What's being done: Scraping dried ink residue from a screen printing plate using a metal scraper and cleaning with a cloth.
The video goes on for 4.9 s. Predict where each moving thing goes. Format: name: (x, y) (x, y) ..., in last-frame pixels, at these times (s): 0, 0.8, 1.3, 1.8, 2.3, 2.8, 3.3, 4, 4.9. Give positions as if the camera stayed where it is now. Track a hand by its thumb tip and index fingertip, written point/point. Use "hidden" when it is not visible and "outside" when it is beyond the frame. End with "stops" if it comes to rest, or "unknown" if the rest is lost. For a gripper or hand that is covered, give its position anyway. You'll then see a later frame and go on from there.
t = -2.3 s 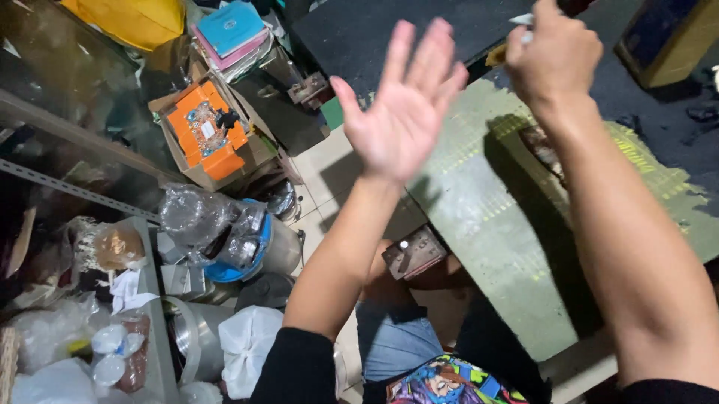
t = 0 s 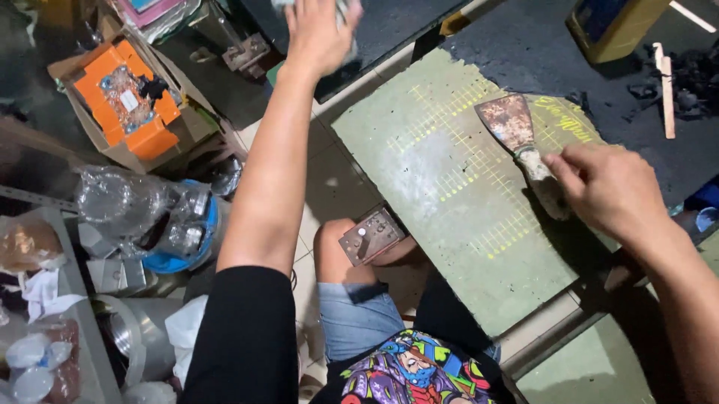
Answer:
rusty metal scraper: (522, 149) (498, 125) (442, 122) (446, 117) (434, 115) (397, 97) (386, 72) (329, 104) (551, 3)
crumpled pale cloth: (335, 31) (308, 56) stops
left hand: (360, 18)/outside (352, 93)/(359, 84) (338, 137)/(345, 133) (308, 118)/(294, 79) (336, 120)/(321, 151) (314, 152)/(303, 135) (305, 138)/(301, 135) (349, 158)/(331, 132) (328, 163)/(331, 146)
right hand: (546, 162)/(551, 159) (525, 155)/(525, 126) (465, 149)/(462, 120) (470, 150)/(464, 115) (474, 144)/(461, 111) (429, 102)/(425, 79) outside/(388, 11) (317, 129)/(330, 122) outside

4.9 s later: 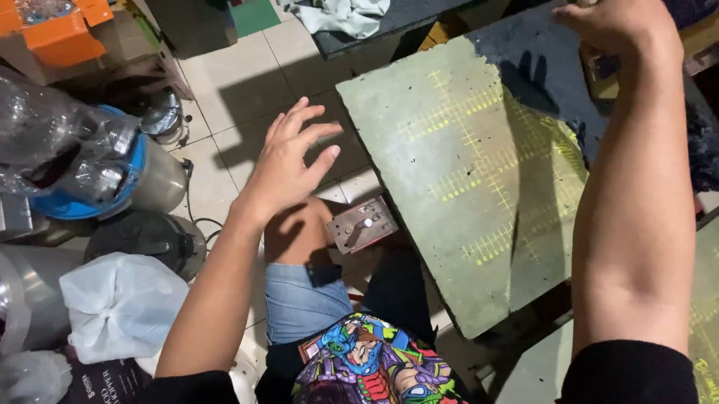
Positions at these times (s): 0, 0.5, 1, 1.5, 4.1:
rusty metal scraper: (591, 39) (421, 61) (397, 69) (391, 74) (292, 76)
left hand: (335, 151)/(341, 131) (318, 117)/(321, 97) (332, 123)/(337, 99) (310, 119)/(341, 101) (340, 139)/(340, 135)
right hand: (549, 13)/(563, 0) outside outside/(440, 15) outside/(434, 20) (230, 38)/(244, 33)

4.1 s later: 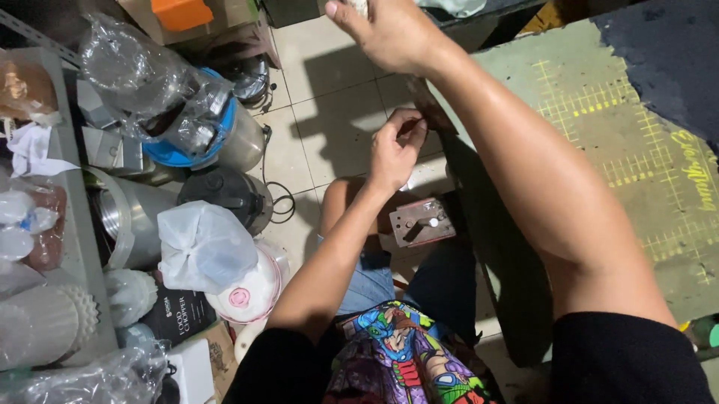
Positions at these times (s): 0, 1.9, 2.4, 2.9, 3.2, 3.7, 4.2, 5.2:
rusty metal scraper: (388, 50) hidden hidden (615, 237) (640, 257) (635, 306) (639, 311) (628, 307)
left hand: (422, 124)/(423, 119) (464, 173)/(462, 172) (494, 207)/(481, 199) (541, 215)/(537, 214) (543, 236)/(542, 230) (537, 257)/(548, 253) (480, 198)/(494, 204) (514, 273)/(528, 246)

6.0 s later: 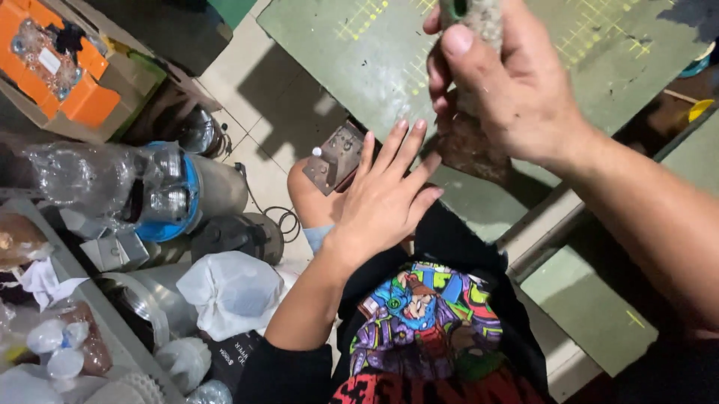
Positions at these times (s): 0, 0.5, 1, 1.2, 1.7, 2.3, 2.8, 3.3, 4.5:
rusty metal scraper: (474, 101) (513, 37) (476, 55) (461, 62) (428, 78) (422, 67) (420, 60) outside outside
left hand: (439, 189)/(439, 156) (443, 190)/(435, 148) (471, 101)/(455, 51) (463, 119)/(454, 118) (452, 136)/(445, 80) (449, 137)/(442, 81) (454, 154)/(440, 91) (407, 54)/(419, 9) outside
right hand: (452, 38)/(430, 37) outside/(513, 24) unknown

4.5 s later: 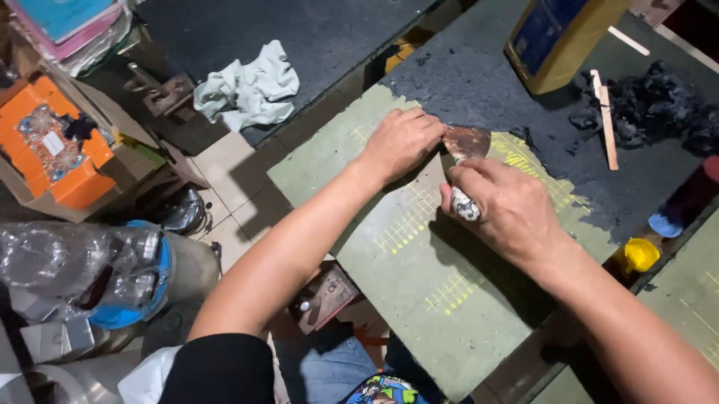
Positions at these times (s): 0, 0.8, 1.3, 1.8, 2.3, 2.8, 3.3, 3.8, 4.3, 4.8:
rusty metal scraper: (464, 160) (382, 144) (375, 118) (375, 117) (381, 111) (397, 117) (380, 117) (372, 103) (346, 151) (347, 141)
left hand: (442, 136)/(438, 134) (325, 96)/(337, 108) (316, 81)/(352, 106) (316, 85)/(352, 103) (311, 82)/(351, 99) (295, 74)/(338, 96) (308, 83)/(346, 110) (282, 70)/(330, 88) (248, 112)/(314, 133) (261, 121)/(313, 132)
right hand: (445, 198)/(450, 177) (417, 181)/(406, 145) (393, 147)/(400, 133) (388, 149)/(409, 137) (406, 128)/(403, 114) (419, 135)/(424, 118) (389, 145)/(403, 125) (400, 120)/(400, 108) (357, 186)/(378, 166) (368, 163)/(375, 147)

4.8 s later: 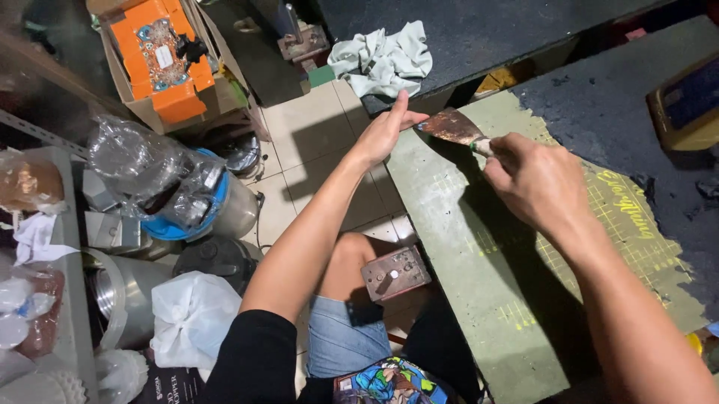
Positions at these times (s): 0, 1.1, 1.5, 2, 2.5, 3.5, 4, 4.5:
rusty metal scraper: (472, 137) (453, 192) (493, 198) (486, 195) stops
left hand: (403, 93)/(430, 118) (384, 161)/(387, 160) (342, 135)/(369, 130) (372, 160)/(380, 152) (349, 169)/(376, 184) (426, 221)/(400, 240) (425, 229)/(417, 244) (382, 212)/(388, 231)
right hand: (487, 163)/(495, 151) (506, 197)/(484, 204) (547, 197)/(536, 201) (534, 195)/(527, 202) (529, 228)/(525, 203) stops

